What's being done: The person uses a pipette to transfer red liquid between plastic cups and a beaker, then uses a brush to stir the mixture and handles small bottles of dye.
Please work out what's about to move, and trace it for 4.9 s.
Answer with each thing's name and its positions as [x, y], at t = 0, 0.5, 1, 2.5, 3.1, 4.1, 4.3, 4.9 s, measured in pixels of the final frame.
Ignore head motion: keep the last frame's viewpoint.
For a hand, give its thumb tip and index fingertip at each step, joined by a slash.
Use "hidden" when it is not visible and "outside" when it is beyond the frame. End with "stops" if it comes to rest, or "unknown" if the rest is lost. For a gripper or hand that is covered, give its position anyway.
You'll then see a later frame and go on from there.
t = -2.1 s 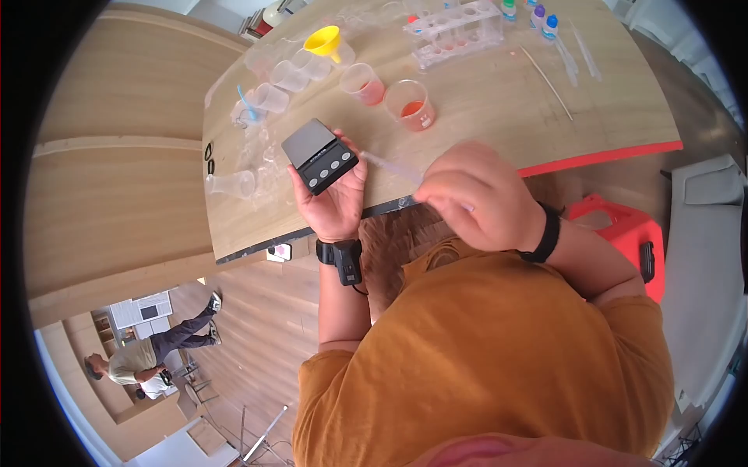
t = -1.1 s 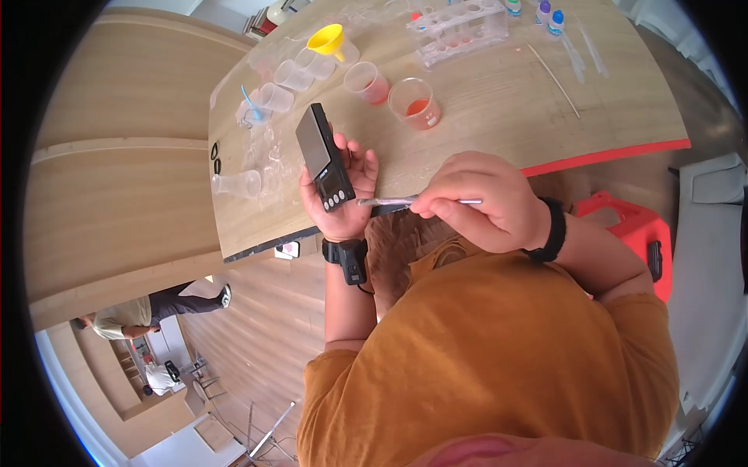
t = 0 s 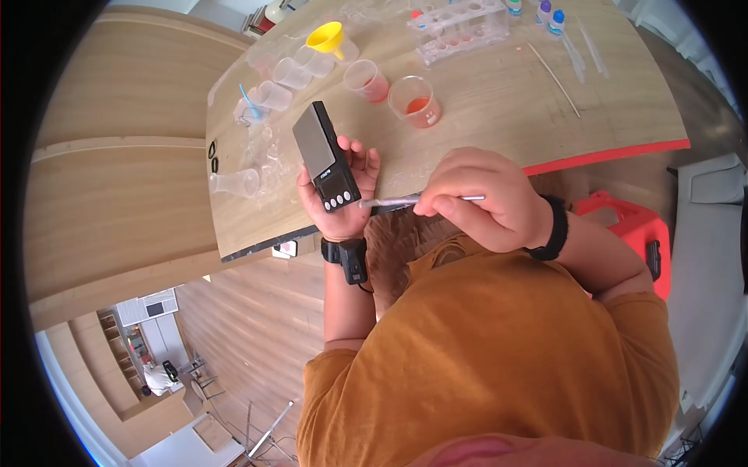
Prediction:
black digital pocket scale: [326, 156] [330, 156] [334, 151] [283, 159] stops
thin silver-lilac brush: [421, 201] [407, 145] [446, 196] [479, 152] [486, 129] [491, 115] stops
left hand: [297, 167]/[329, 140] [301, 168]/[332, 132] [304, 167]/[335, 128] [258, 169]/[261, 161] [299, 85]/[317, 84] [329, 81]/[342, 81] [328, 81]/[338, 87] [320, 84]/[331, 78]
right hand: [436, 202]/[421, 209] [427, 155]/[409, 151] [466, 199]/[455, 209] [514, 138]/[495, 150] [532, 113]/[511, 120] [531, 86]/[519, 98] stops

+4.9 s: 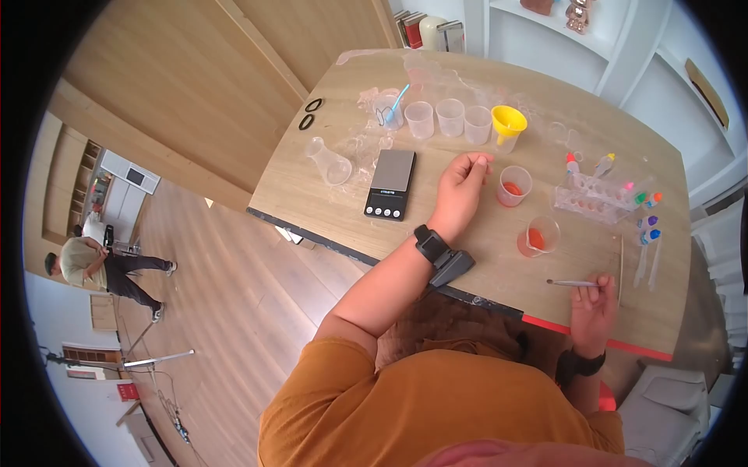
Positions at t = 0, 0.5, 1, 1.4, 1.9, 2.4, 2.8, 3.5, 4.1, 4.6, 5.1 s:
thin silver-lilac brush: [577, 284] [571, 285] [574, 283] [578, 283] [578, 284] [586, 284] [553, 307] [557, 311] [557, 324] [603, 298] [591, 292]
yellow funnel: [508, 121] [508, 121] [508, 121] [508, 121] [509, 121] [509, 206] [506, 264] [512, 277] [508, 279] [501, 175] [511, 101]
left hand: [484, 159]/[491, 160] [488, 161]/[492, 173] [491, 167]/[490, 161] [511, 146]/[481, 90] [521, 142]/[490, 83] [511, 232]/[494, 151] [499, 281]/[500, 220] [507, 296]/[513, 237] [501, 297]/[506, 239] [517, 210]/[488, 138] [521, 119]/[500, 77]
right hand: [612, 279]/[603, 284] [615, 282]/[601, 284] [612, 282]/[600, 284] [614, 282]/[601, 284] [609, 281]/[596, 285] [620, 290]/[606, 289] [556, 325]/[554, 320] [556, 327]/[554, 319] [561, 337]/[553, 330] [622, 317]/[604, 308] [615, 303]/[600, 295]

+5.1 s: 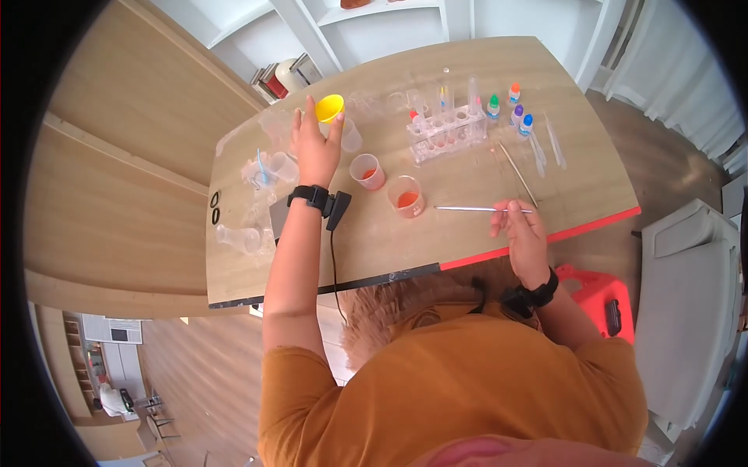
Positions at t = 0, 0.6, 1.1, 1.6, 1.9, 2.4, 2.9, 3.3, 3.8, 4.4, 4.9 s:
thin silver-lilac brush: [484, 209] [484, 205] [475, 194] [418, 189] [412, 195] [417, 211] [427, 199] [461, 191] [443, 200] [446, 192] [415, 212]
yellow funnel: [330, 110] [339, 125] stops
clear beaker with red liquid: [406, 196] [406, 196] [406, 196] [406, 196] [406, 196] [390, 205] [388, 204] [348, 188] [374, 201] [336, 182] [330, 175]
left hand: [342, 118]/[310, 99] [358, 185]/[345, 175] [376, 192]/[344, 147] [378, 208]/[361, 172] [408, 234]/[393, 170] [397, 224]/[394, 189] [391, 224]/[389, 188] [362, 205]/[347, 167] [378, 223]/[374, 187] [356, 204]/[342, 169] [347, 188]/[325, 158]
right hand: [514, 203]/[495, 206] [518, 201]/[498, 202] [513, 191]/[494, 191] [412, 191]/[414, 189] [419, 195]/[413, 194] [434, 220]/[420, 215] [456, 205]/[437, 206] [498, 189]/[478, 187] [489, 194]/[465, 192] [477, 190]/[460, 189] [424, 217]/[418, 214]

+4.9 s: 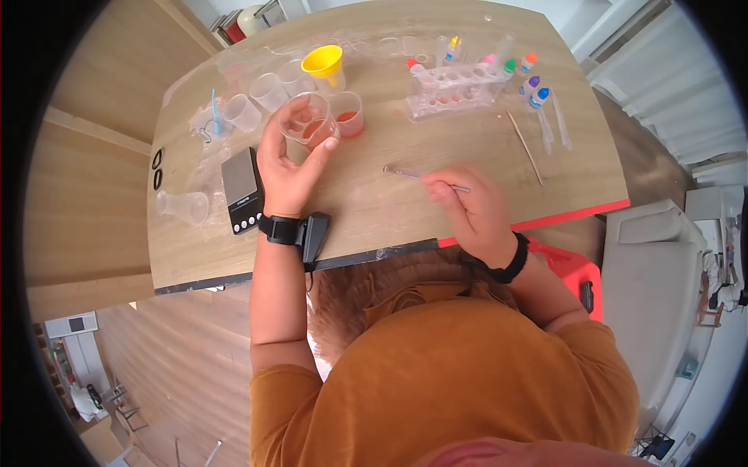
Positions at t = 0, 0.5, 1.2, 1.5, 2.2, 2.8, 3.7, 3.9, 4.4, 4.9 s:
thin silver-lilac brush: [427, 179] [457, 169] [451, 200] [449, 182] [450, 205] [468, 177] [492, 177] [468, 188] [454, 185] [475, 175]
clear beaker with red liquid: [310, 121] [313, 123] [315, 123] [314, 123] [316, 124] [317, 126] [393, 179] stops
left hand: [332, 140]/[306, 99] [332, 143]/[309, 100] [337, 144]/[310, 101] [336, 142]/[310, 102] [333, 143]/[310, 101] [335, 147]/[312, 105] [390, 207]/[401, 158] stops
right hand: [438, 186]/[429, 181] [466, 176]/[457, 173] [454, 208]/[453, 203] [453, 193]/[450, 190] [455, 221]/[450, 216] [475, 186]/[472, 182] [534, 179]/[515, 176] [497, 201]/[481, 197] [475, 198]/[459, 188] [508, 186]/[483, 186]

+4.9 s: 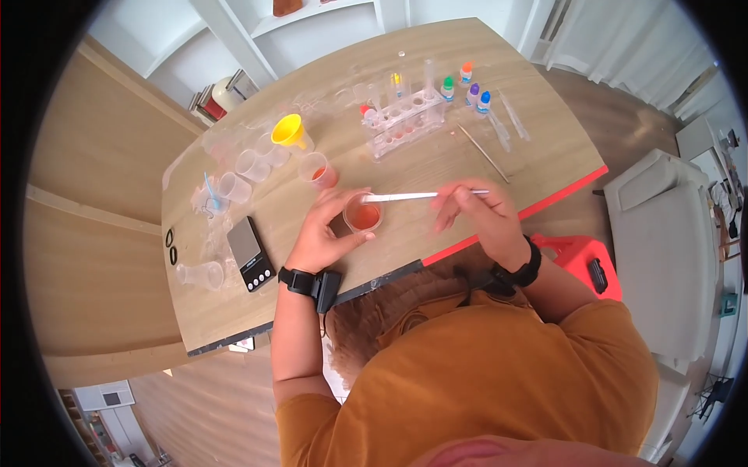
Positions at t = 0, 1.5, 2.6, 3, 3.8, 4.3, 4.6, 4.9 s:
thin silver-lilac brush: [423, 195] [423, 82] [423, 89] stops
clear beaker with red liquid: [363, 212] [359, 209] [359, 205] [360, 204] [359, 205] [357, 199] [363, 192] [366, 193]
clear plastic pipette: hidden hidden hidden hidden [389, 86] [363, 170] stops
left hand: [370, 238]/[368, 197] [365, 233]/[357, 194] [366, 230]/[358, 193] [365, 231]/[356, 191] [364, 228]/[355, 191] [362, 225]/[352, 188] [371, 219]/[355, 180] [376, 216]/[358, 181]
right hand: [455, 195]/[435, 202] [418, 84]/[432, 93] [505, 177]/[509, 170] [451, 142]/[455, 133] [376, 80]/[382, 69] [372, 155]/[374, 144] [369, 176]/[363, 162] [370, 174]/[360, 162]

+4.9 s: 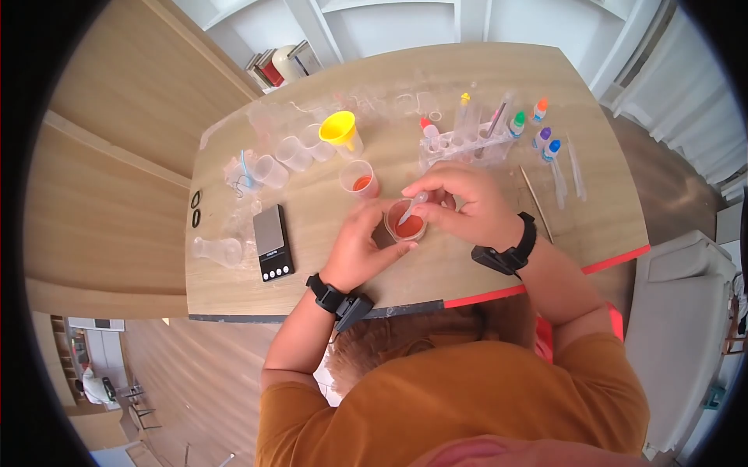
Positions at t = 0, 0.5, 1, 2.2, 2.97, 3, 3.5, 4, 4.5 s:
clear beaker with red liquid: [407, 221] [343, 209] [341, 204] [367, 212] [371, 191] stops
small plastic cup with red liquid: [359, 180] [359, 180] [361, 178] [412, 217] stops
clear plastic pipette: [411, 209] [398, 202] [391, 182] [421, 194] [410, 194] [409, 192] [409, 197] [408, 197] [413, 189]
left hand: [412, 247]/[402, 207] [356, 232]/[341, 194] [354, 224]/[343, 181] [370, 235]/[363, 191] [374, 206]/[359, 166] [374, 205]/[358, 165] [375, 206]/[365, 170] stops
right hand: [417, 210]/[410, 194] [430, 205]/[427, 186] [454, 163]/[440, 152] [466, 171]/[465, 163] [429, 207]/[425, 185] [430, 206]/[427, 184] [425, 206]/[427, 193] [421, 205]/[421, 192] [424, 194]/[419, 179]

